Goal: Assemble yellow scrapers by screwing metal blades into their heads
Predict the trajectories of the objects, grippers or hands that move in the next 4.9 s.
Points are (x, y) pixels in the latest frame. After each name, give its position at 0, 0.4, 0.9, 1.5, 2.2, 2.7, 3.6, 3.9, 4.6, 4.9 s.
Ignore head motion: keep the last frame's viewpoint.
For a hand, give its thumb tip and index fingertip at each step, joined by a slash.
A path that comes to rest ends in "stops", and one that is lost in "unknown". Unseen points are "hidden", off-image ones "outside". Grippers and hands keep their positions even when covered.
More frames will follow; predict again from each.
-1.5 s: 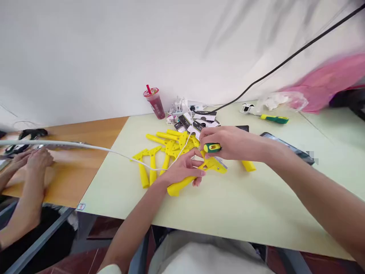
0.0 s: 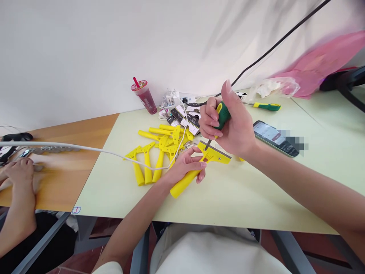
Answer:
green and yellow screwdriver: (220, 117) (213, 122) (195, 122) (197, 121) (198, 122) (203, 124) (201, 123) (208, 119) (203, 129) (207, 124)
yellow scraper: (195, 170) (195, 172) (193, 170) (191, 170) (189, 168) (185, 160) (169, 95) (176, 89) (167, 105) (170, 92)
black and white card sleeve: hidden hidden hidden hidden hidden hidden (191, 122) (195, 123) (187, 130) (187, 124)
left hand: (212, 164)/(201, 154) (213, 167)/(203, 157) (208, 160)/(199, 153) (206, 159)/(197, 152) (203, 153)/(190, 148) (196, 146)/(185, 143) (186, 70)/(173, 66) (190, 68)/(177, 69) (178, 90)/(172, 88) (179, 77)/(170, 78)
right hand: (237, 63)/(219, 117) (214, 88)/(205, 121) (188, 132)/(178, 112) (193, 139)/(186, 115) (186, 140)/(185, 115) (188, 139)/(189, 106) (197, 129)/(200, 128) (203, 122)/(204, 122) (200, 131)/(200, 131) (205, 127)/(200, 125)

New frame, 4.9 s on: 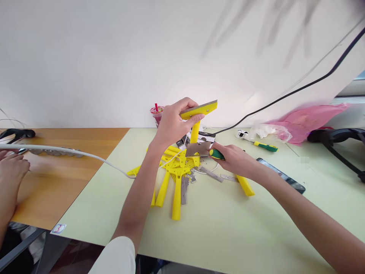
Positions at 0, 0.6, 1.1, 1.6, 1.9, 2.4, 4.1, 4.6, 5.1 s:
green and yellow screwdriver: (216, 154) (223, 151) (222, 152) (231, 145) (238, 142) (251, 137) (258, 137) (252, 148) (248, 143)
yellow scraper: (196, 125) (213, 125) (201, 129) hidden (250, 157) hidden (286, 169) (267, 183) (267, 183)
black and white card sleeve: (198, 150) (204, 153) (202, 147) (210, 135) (224, 136) (241, 135) (248, 145) (239, 157) (239, 157)
left hand: (206, 116)/(198, 115) (215, 114)/(202, 116) (200, 113)/(188, 112) (222, 131)/(213, 132) (221, 139)/(214, 139) (234, 137)/(224, 136) (230, 146)/(226, 147) (208, 138)/(204, 139) (201, 133)/(195, 133)
right hand: (215, 156)/(210, 153) (223, 154)/(218, 151) (228, 154)/(219, 150) (237, 146)/(225, 141) (235, 144)/(230, 140) (234, 137)/(238, 135) (246, 144)/(255, 142) (241, 155)/(256, 155) (236, 148)/(248, 150)

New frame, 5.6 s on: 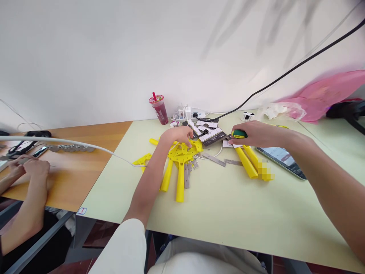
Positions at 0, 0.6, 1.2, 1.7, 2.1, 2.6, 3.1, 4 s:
green and yellow screwdriver: (239, 135) (236, 138) (234, 138) (232, 139) (253, 152) (242, 164) (235, 171) (235, 173)
yellow scraper: (162, 139) (157, 137) (171, 137) (207, 151) (241, 155) (237, 172) (232, 179) (231, 181)
left hand: (190, 148)/(192, 139) (174, 144)/(181, 135) (159, 133)/(168, 129) (207, 116)/(206, 119) (208, 130)/(206, 129) (189, 158)/(191, 153) (187, 159)/(189, 152) (190, 147)/(191, 147)
right hand: (225, 143)/(238, 141) (224, 145)/(235, 144) (224, 145)/(232, 145) (210, 152)/(211, 146) (233, 150)/(229, 153) (227, 159)/(227, 170) (219, 169)/(219, 178) (219, 171)/(218, 179)

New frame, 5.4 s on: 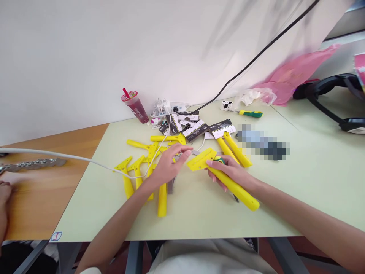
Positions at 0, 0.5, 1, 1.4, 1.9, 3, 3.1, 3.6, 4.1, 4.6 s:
green and yellow screwdriver: (220, 162) (236, 149) (219, 164) (214, 168) (215, 170) stops
yellow scraper: (226, 180) (241, 165) (228, 181) (223, 186) (226, 188) (229, 192) stops
yellow scraper clamp plate: (200, 160) (217, 140) (199, 162) (196, 169) (197, 170) (199, 174) stops
metal scraper blade: hidden (205, 148) (188, 155) (191, 161) (192, 163) (198, 167) stops
left hand: (189, 152)/(193, 150) (200, 150)/(198, 150) (188, 152)/(186, 164) (193, 158)/(189, 173) (196, 159)/(194, 175) (203, 172)/(207, 175) (204, 175)/(207, 175) (205, 177)/(207, 173) (202, 178)/(204, 163) (203, 179)/(204, 164)
right hand: (204, 163)/(210, 173) (222, 140)/(220, 154) (202, 165)/(210, 175) (199, 172)/(208, 178) (199, 174)/(209, 182) (198, 174)/(203, 186) (197, 174)/(203, 185) (197, 179)/(204, 184) stops

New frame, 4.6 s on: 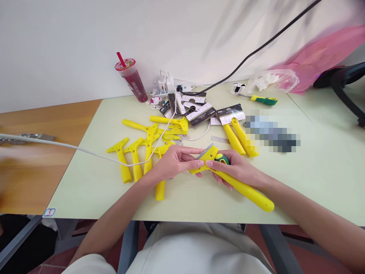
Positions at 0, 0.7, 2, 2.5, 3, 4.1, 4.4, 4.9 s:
green and yellow screwdriver: (223, 160) (228, 157) (232, 147) (231, 148) (246, 137) (240, 142) (237, 144) (236, 147)
yellow scraper: (234, 182) (242, 183) (242, 173) (240, 174) (247, 161) (244, 164) (245, 168) (247, 175)
yellow scraper clamp plate: (204, 161) (206, 159) (219, 143) (214, 146) (227, 131) (219, 138) (217, 141) (218, 145)
metal scraper blade: (204, 152) (204, 152) (216, 138) (214, 140) (227, 125) (218, 133) (216, 137) (216, 139)
left hand: (208, 166)/(208, 151) (205, 153)/(206, 148) (219, 151)/(206, 148) (213, 151)/(207, 140) (237, 220)/(242, 195) (220, 197)/(212, 196) (219, 171)/(211, 170) (207, 152)/(209, 152)
right hand: (202, 166)/(208, 171) (205, 159)/(212, 166) (212, 143)/(218, 158) (211, 144)/(215, 156) (226, 127)/(231, 138) (216, 135)/(224, 146) (213, 141)/(221, 150) (210, 146)/(223, 153)

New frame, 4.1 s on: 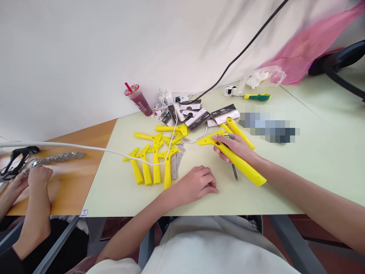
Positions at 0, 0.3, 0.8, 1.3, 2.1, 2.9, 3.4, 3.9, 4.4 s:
green and yellow screwdriver: (229, 139) (226, 142) (224, 144) (221, 146) (220, 145) (218, 148) (215, 153) stops
yellow scraper: (235, 158) (235, 161) (236, 167) (232, 168) (230, 166) (231, 168) (229, 172) stops
yellow scraper clamp plate: (210, 138) (209, 141) (209, 144) (206, 146) (203, 147) (201, 151) (200, 157) (201, 158) (202, 155)
metal scraper blade: (209, 134) (207, 137) (207, 139) (205, 142) (202, 143) (199, 147) (198, 153) (199, 151) (201, 150)
left hand: (220, 191)/(214, 191) (211, 165)/(206, 166) (201, 151)/(203, 151) (198, 157)/(202, 156) (184, 144)/(188, 139) (183, 139)/(181, 141) (189, 138)/(188, 142) (205, 153)/(206, 157) (198, 161)/(210, 157)
right hand: (207, 135)/(217, 145) (204, 141)/(215, 149) (201, 145)/(215, 150) (201, 147)/(213, 155) (199, 147)/(213, 158) (199, 151)/(209, 159) (199, 158)/(206, 163) (197, 161)/(207, 167) (199, 158)/(205, 164)

